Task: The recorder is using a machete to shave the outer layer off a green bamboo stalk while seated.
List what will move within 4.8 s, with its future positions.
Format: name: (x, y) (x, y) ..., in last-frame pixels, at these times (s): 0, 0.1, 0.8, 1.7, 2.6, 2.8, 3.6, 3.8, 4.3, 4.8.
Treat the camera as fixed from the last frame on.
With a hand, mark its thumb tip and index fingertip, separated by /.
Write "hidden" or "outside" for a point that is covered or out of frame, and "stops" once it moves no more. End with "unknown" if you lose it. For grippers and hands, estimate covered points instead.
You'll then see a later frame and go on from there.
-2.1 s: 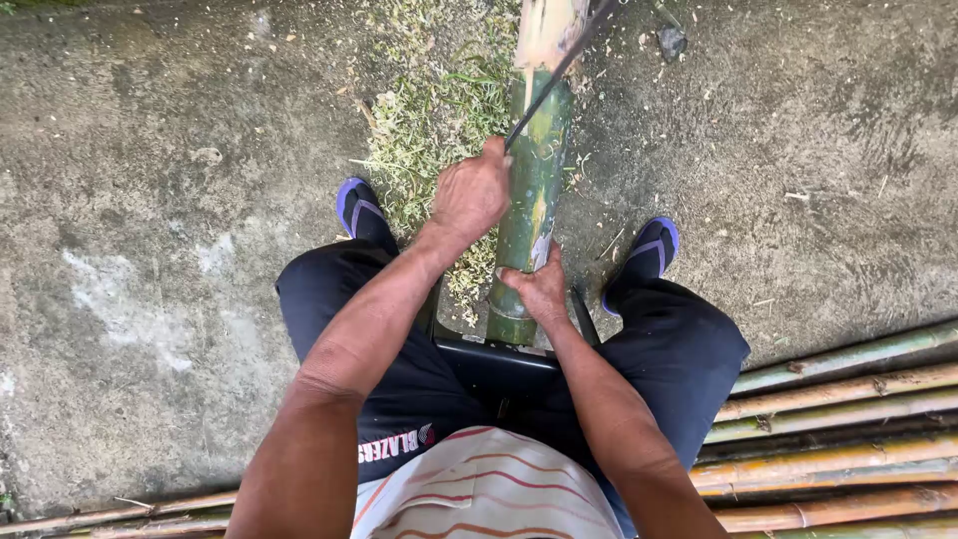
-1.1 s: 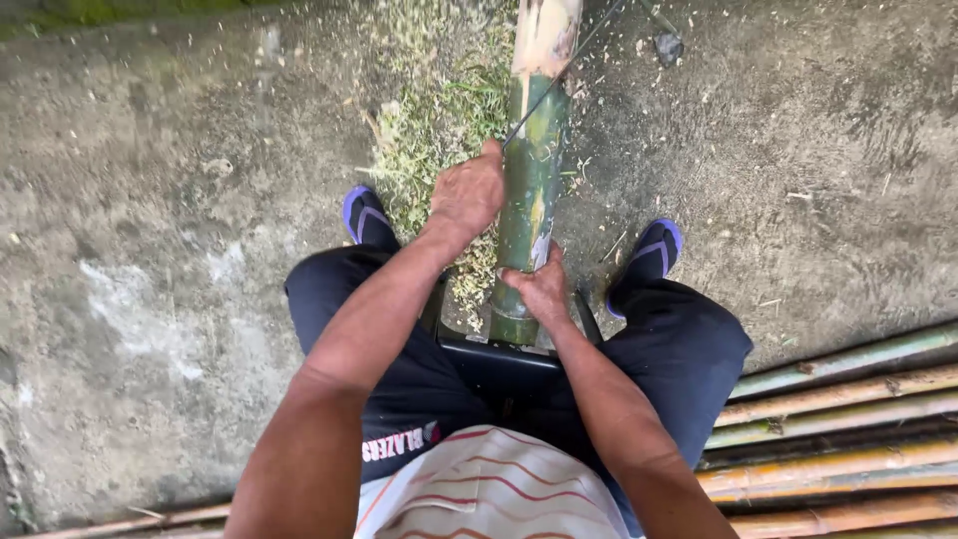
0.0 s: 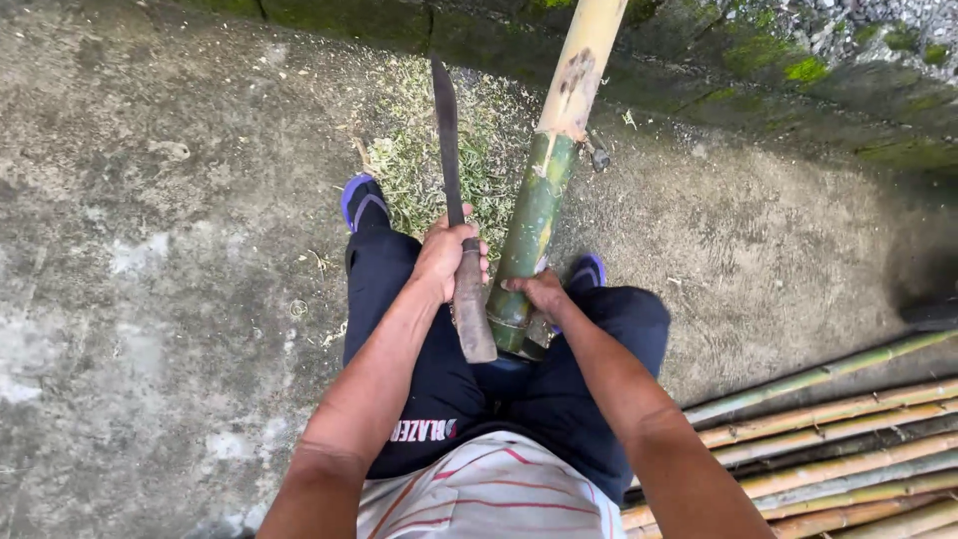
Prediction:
machete with wooden handle: (455, 210) (454, 207) (456, 195) (512, 130) (511, 130) (540, 119) (528, 117) (508, 131) (518, 126) (500, 153)
thick, partly peeled green bamboo stalk: (549, 165) (547, 161) (520, 183) (504, 191) stops
left hand: (473, 231)/(471, 210) (473, 228)/(470, 207) (474, 219)/(472, 204) (502, 139)/(481, 139) (493, 134)/(478, 129) (534, 134)/(509, 129) (527, 125)/(500, 121) (491, 136)/(470, 135) (500, 142)/(481, 139) (490, 157)/(467, 155)
right hand: (505, 284)/(513, 277) (511, 273)/(517, 269) (505, 252)/(491, 240) (474, 257)/(500, 242) (479, 259)/(508, 242) stops

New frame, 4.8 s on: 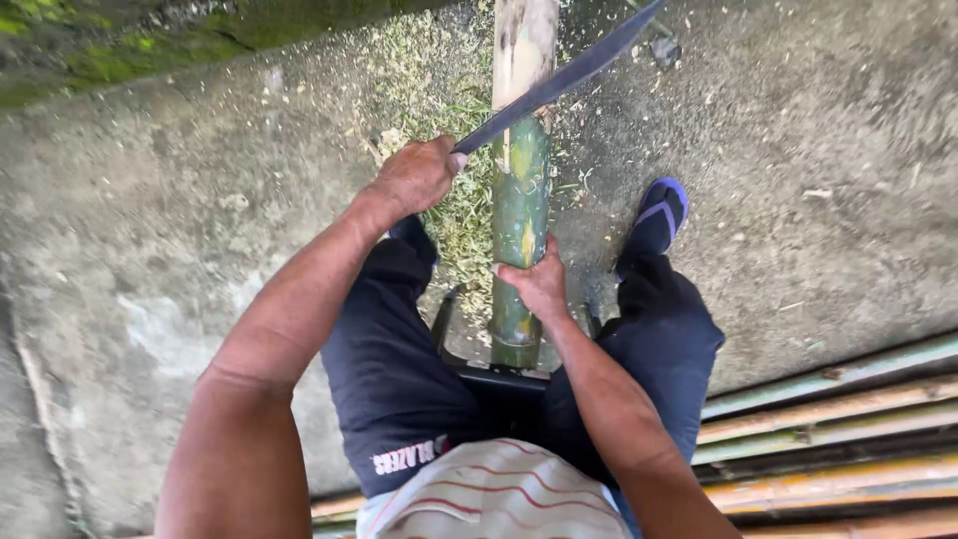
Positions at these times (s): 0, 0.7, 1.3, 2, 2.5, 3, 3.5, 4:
machete with wooden handle: (482, 135) (460, 76) (485, 126) (466, 104) (479, 125) (442, 84) (479, 155) (493, 144)
left hand: (466, 149)/(446, 150) (465, 93)/(456, 96) (473, 124)/(462, 126) (464, 132)/(456, 139) (471, 133)/(471, 147) (453, 102)/(457, 108) (476, 172)/(470, 164) (489, 168)/(474, 159)
right hand: (497, 266)/(537, 228) (496, 272)/(536, 237) (496, 310)/(541, 278) stops

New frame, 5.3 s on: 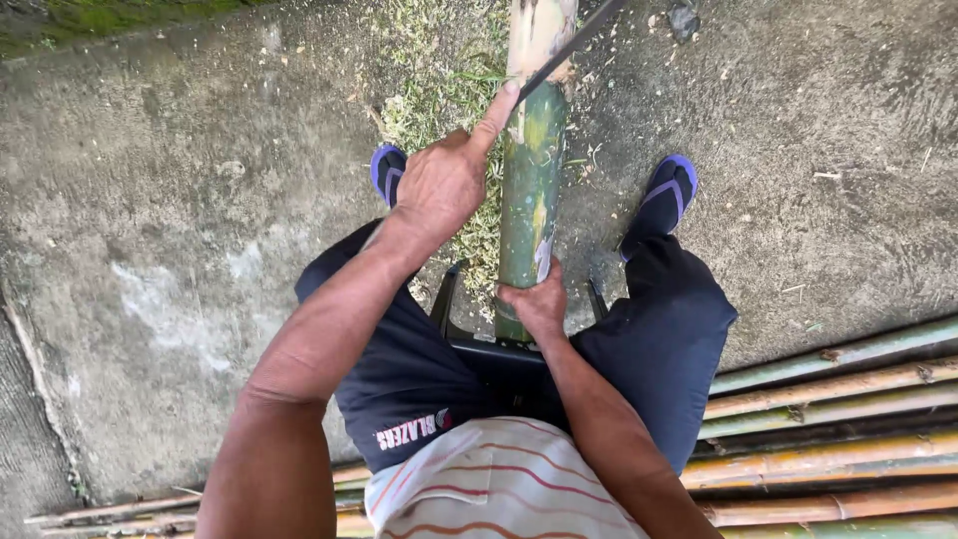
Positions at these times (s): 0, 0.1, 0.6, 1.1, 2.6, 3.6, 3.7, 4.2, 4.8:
machete with wooden handle: (519, 97) (524, 85) (507, 112) (505, 116) (477, 110) (491, 136) (473, 108) (501, 142) (484, 114)
left hand: (463, 160)/(506, 86) (466, 158)/(501, 90) (456, 163)/(497, 94) (463, 165)/(489, 103) (487, 136)/(473, 83) (493, 134)/(491, 71) (481, 135)/(470, 79) (481, 151)/(478, 95) (479, 147)/(474, 88)

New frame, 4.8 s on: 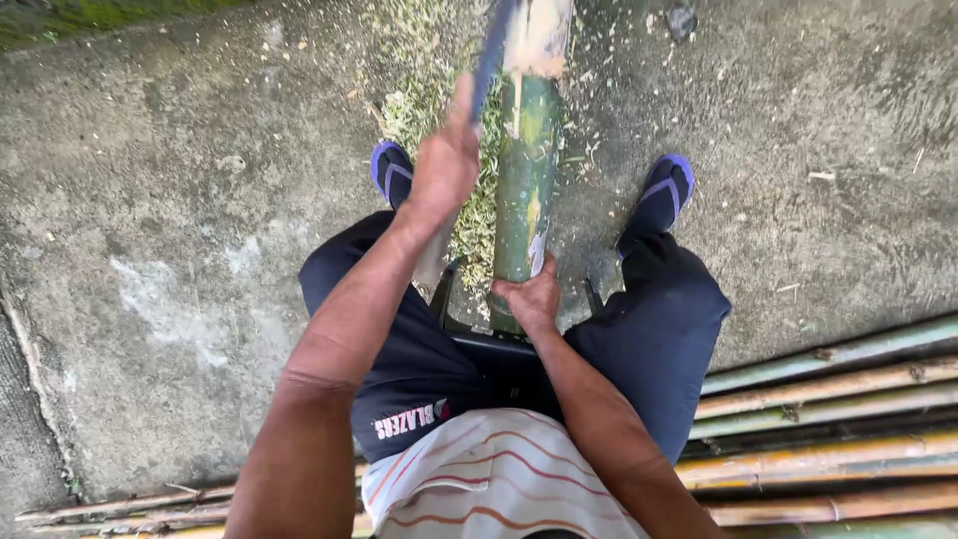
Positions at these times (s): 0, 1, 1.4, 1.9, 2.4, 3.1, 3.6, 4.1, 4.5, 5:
machete with wooden handle: (477, 105) (476, 95) (484, 81) (483, 120) (470, 104) (474, 117) (507, 147) stops
left hand: (472, 138)/(468, 79) (483, 122)/(476, 65) (477, 116)/(475, 65) (476, 134)/(482, 89) (481, 133)/(465, 80) (486, 145)/(468, 96) (503, 178)/(496, 130) (503, 171)/(501, 167) (496, 190)/(496, 188) (491, 174)/(490, 172)

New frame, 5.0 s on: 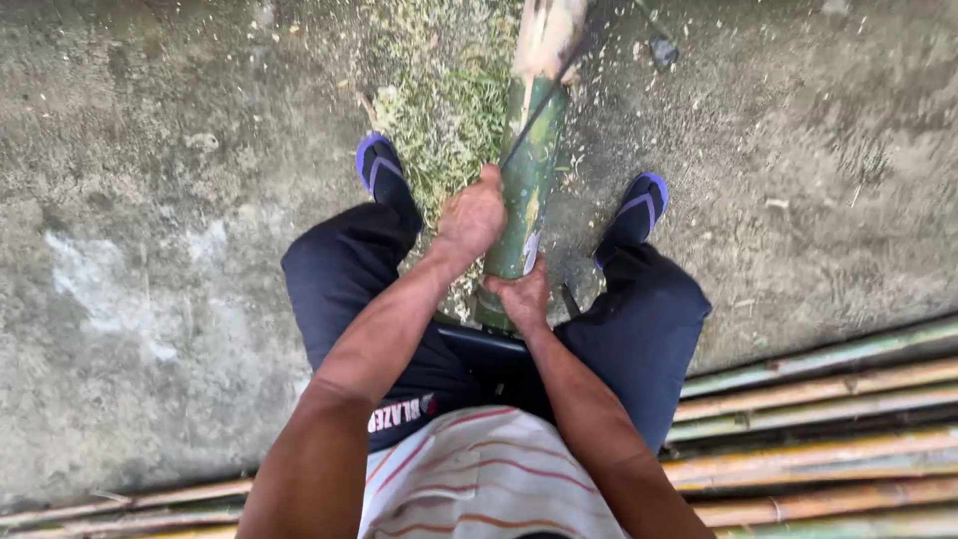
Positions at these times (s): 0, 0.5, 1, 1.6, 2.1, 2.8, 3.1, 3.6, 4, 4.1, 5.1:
machete with wooden handle: (512, 150) (513, 143) (518, 149) (492, 105) (508, 131) (505, 130) (504, 131) (499, 103) (491, 95) (509, 125) (508, 135)
left hand: (491, 176)/(489, 174) (499, 181)/(493, 176) (500, 182)/(493, 180) (498, 125)/(491, 135) (500, 143)/(487, 146) (500, 132)/(490, 134) (497, 138)/(483, 140) (498, 124)/(487, 126) (499, 118)/(493, 131) (503, 123)/(494, 133) (500, 142)/(486, 145)

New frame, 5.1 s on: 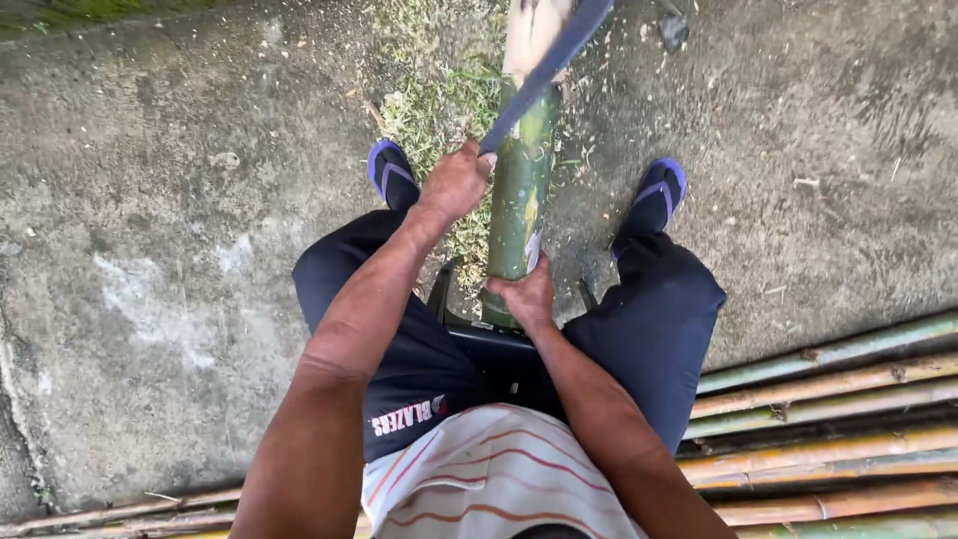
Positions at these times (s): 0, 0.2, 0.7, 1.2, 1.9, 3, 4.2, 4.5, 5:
machete with wooden handle: (495, 136) (470, 111) (487, 130) (472, 111) (496, 124) (495, 137) (515, 144) (506, 136) (502, 139)
left hand: (487, 145)/(475, 148) (480, 132)/(474, 140) (484, 140)/(475, 137) (481, 134)/(480, 144) (488, 127)/(477, 132) (497, 152)/(489, 157) (504, 168)/(497, 166) (493, 163)/(487, 158) (483, 177)/(481, 169)

